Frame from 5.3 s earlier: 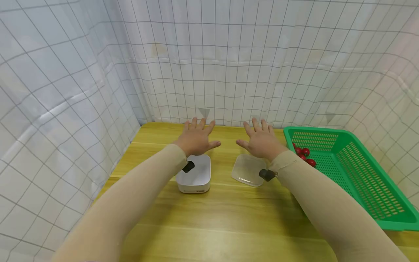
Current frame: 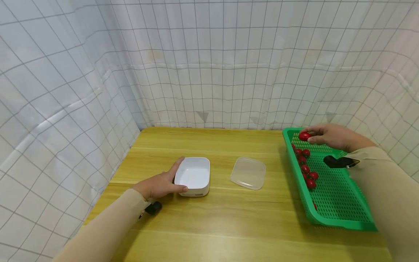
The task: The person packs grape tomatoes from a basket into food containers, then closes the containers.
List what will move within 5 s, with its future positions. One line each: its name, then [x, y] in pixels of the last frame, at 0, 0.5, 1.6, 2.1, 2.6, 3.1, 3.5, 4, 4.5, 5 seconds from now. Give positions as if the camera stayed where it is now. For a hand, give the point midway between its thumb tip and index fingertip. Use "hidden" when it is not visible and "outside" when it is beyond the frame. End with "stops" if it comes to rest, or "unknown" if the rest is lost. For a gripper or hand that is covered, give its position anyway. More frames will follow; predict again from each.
red grape tomato: [304, 136] [275, 132] [220, 146] [203, 160] [198, 167] [196, 169] [196, 186] stops
right hand: [296, 137] [267, 132] [213, 147] [196, 162] [192, 167] [190, 169] [191, 167] [205, 153] [245, 137] [288, 140]

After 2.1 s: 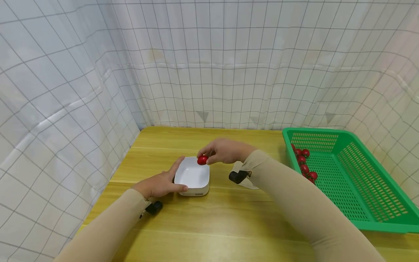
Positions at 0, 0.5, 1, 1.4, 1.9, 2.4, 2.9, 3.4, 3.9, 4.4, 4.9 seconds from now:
red grape tomato: [202, 159] [198, 166] [196, 168] [196, 186] stops
right hand: [195, 161] [192, 167] [190, 169] [191, 166] [205, 152] [245, 137] [288, 140] [290, 147] [286, 148] stops

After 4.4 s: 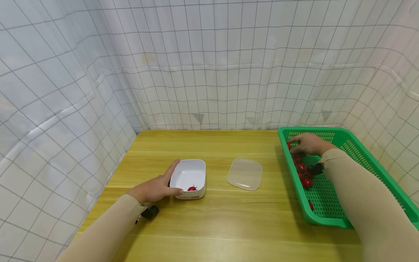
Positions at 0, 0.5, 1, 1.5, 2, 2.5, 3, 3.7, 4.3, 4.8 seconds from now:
red grape tomato: [289, 146] [290, 146] [290, 143] [292, 134] [272, 130] [243, 133] [217, 142] [198, 156] [190, 165] [188, 168]
right hand: [281, 148] [281, 147] [282, 144] [283, 136] [265, 130] [238, 135] [214, 143] [197, 158] [190, 165] [188, 168]

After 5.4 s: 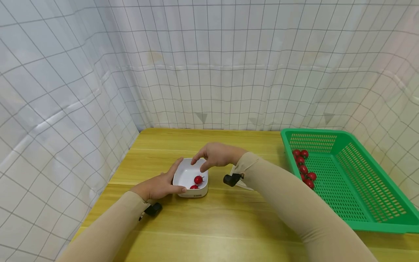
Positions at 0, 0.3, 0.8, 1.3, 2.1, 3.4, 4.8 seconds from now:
right hand: [189, 168] [192, 162] [240, 133] [293, 142] [299, 154] [296, 156] [296, 156]

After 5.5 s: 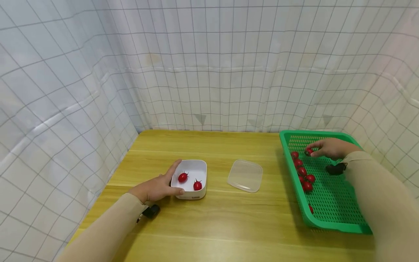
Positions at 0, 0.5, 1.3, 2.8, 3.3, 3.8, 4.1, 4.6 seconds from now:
red grape tomato: [309, 151] [301, 135] [256, 138] [197, 164] [194, 167] [186, 181] stops
right hand: [301, 152] [291, 136] [247, 138] [190, 166] [186, 169] [185, 169] [198, 154] [262, 139]

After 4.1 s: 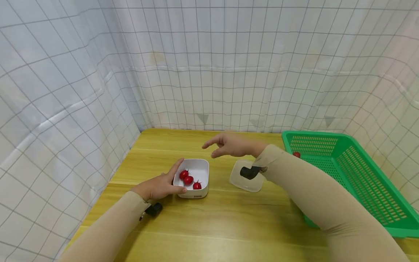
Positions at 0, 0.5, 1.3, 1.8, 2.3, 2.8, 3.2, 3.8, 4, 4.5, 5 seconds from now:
right hand: [201, 153] [265, 139] [305, 176] [304, 178] [305, 181] [307, 182] stops

